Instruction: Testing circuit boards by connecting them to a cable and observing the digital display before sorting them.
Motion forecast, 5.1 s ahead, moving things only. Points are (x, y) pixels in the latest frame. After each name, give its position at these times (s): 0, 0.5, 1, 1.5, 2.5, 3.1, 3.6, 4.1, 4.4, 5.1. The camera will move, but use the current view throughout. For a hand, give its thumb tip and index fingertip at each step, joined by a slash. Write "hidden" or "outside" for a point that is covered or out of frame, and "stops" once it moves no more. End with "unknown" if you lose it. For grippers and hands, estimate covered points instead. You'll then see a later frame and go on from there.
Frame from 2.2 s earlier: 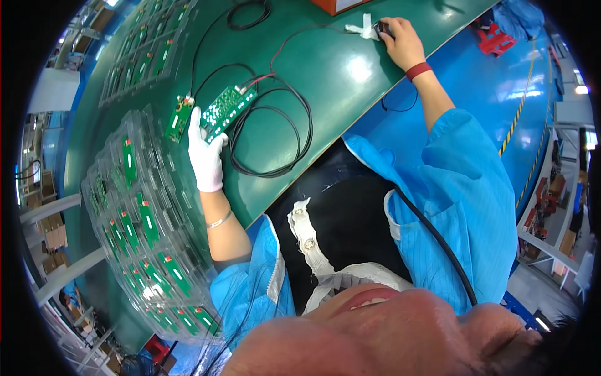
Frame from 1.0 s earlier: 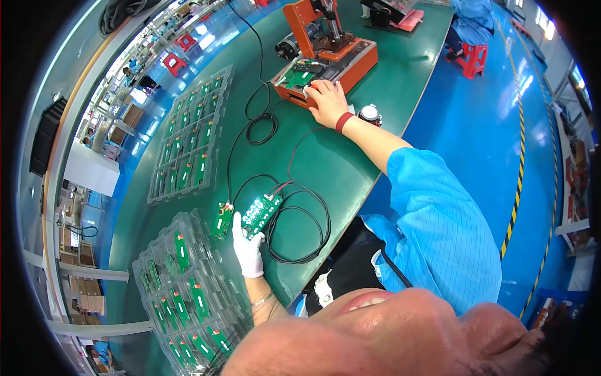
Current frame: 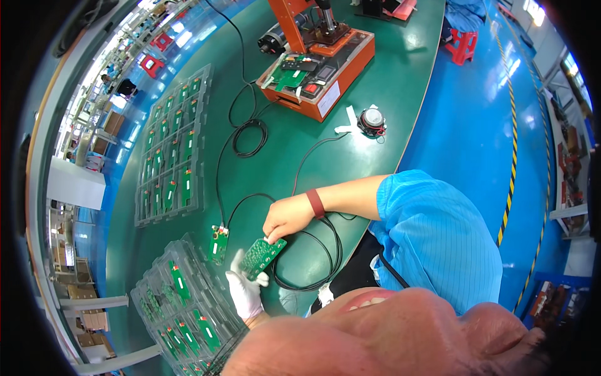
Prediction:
green LED display circuit board: (260, 257) (238, 272) (226, 250) (240, 353) (167, 294) stops
green LED display circuit board: (153, 301) (153, 301) hidden hidden (154, 288) (157, 233) (248, 241) (259, 238) (260, 239) (267, 241)
coiled black cable with white plug: (305, 254) (300, 254) (297, 253) (301, 250) (300, 252) (301, 253) (295, 260) (298, 261) stops
thin red-black wire with white plug: (304, 158) (305, 160) (299, 166) (299, 167) (300, 169) (299, 167) (294, 166) (298, 167) (298, 168) (304, 168)
left hand: (249, 274)/(241, 252) (235, 292)/(222, 279) (241, 264)/(223, 255) (249, 360)/(232, 349) (157, 299)/(150, 293) (167, 254)/(144, 234) (252, 257)/(232, 235) (259, 257)/(242, 234) (258, 257)/(244, 234) (264, 259)/(249, 235)
right hand: (271, 242)/(277, 237) (268, 245)/(278, 238) (268, 235)/(272, 231) (271, 220)/(275, 219) (278, 221)/(282, 221) (272, 222)/(277, 223) (260, 214)/(261, 214) (267, 223)/(271, 221) (268, 225)/(274, 222) (270, 230)/(277, 227)

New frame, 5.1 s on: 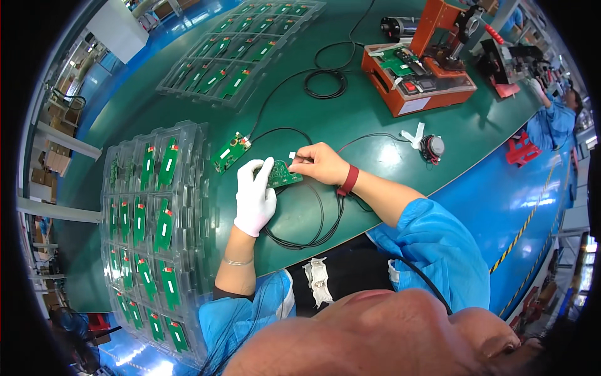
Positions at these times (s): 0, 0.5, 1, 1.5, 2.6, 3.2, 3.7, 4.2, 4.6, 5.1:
green LED display circuit board: (283, 175) (281, 166) (285, 171) (283, 177) (277, 162) (275, 159) (275, 158) (275, 158) (273, 161) (272, 162)
coiled black cable with white plug: (302, 214) (304, 205) (305, 207) (302, 215) (307, 201) stops
thin red-black wire with white plug: (362, 137) (350, 128) stops
left hand: (267, 190)/(272, 159) (266, 184)/(269, 154) (265, 186)/(273, 158) (264, 189)/(275, 164) (262, 179)/(265, 146) (260, 179)/(255, 143) (240, 168)/(235, 154) (243, 167)/(248, 161) (246, 168)/(247, 156) (246, 172)/(248, 157)
right hand: (293, 167)/(300, 169) (303, 144)/(299, 150) (295, 164)/(300, 169) (293, 170)/(298, 171) (397, 91)/(407, 77) (294, 149)/(285, 142) (305, 145)/(297, 142) (305, 144)/(296, 141) (303, 148)/(294, 143) (301, 152)/(292, 146)

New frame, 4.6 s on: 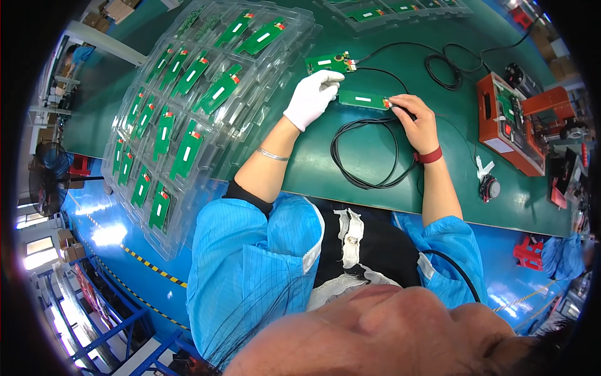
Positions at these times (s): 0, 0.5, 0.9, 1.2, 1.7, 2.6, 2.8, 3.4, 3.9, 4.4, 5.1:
left hand: (334, 90)/(341, 80) (330, 92)/(340, 81) (329, 93)/(340, 83) (330, 93)/(340, 83) (329, 93)/(340, 82) (336, 94)/(339, 74) (344, 109)/(350, 78) (343, 112)/(349, 78) (347, 109)/(349, 79) (345, 106)/(349, 79) (343, 104)/(350, 79)
right hand: (396, 109)/(391, 98) (392, 110)/(388, 100) (392, 111)/(387, 101) (392, 111)/(387, 100) (392, 110)/(387, 100) (386, 120)/(389, 89) stops

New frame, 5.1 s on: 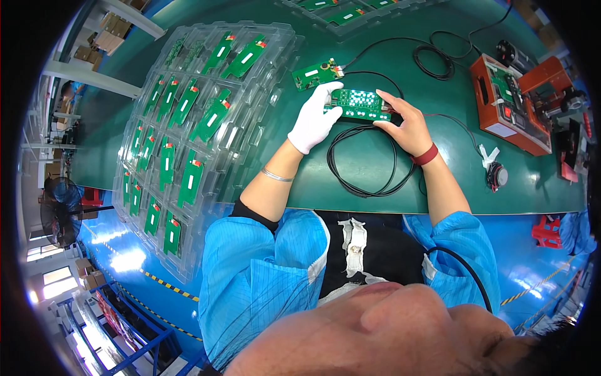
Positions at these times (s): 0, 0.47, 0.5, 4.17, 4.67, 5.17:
left hand: (337, 113)/(341, 86) (337, 114)/(340, 88) (337, 114)/(340, 88) (346, 123)/(342, 86) (348, 120)/(339, 86) (346, 126)/(341, 87)

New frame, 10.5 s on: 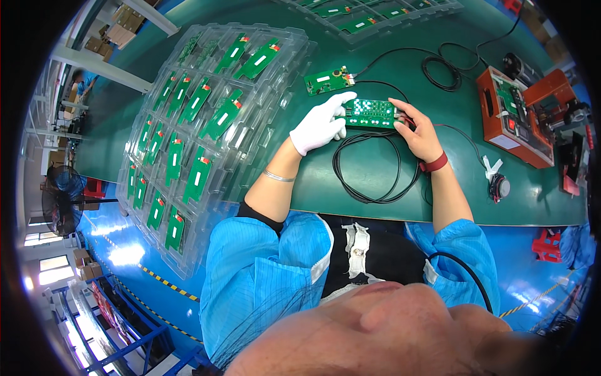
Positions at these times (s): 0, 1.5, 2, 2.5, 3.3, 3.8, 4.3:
left hand: (339, 125)/(352, 98) (351, 134)/(362, 101) (347, 131)/(357, 98) (347, 130)/(358, 98) (343, 125)/(354, 95) (346, 127)/(356, 97) (347, 127)/(357, 97)
right hand: (399, 127)/(390, 103) (388, 126)/(393, 105) (394, 119)/(395, 104) (466, 153)/(477, 134) (492, 189)/(506, 176) (491, 157)/(508, 146) (492, 123)/(507, 117)

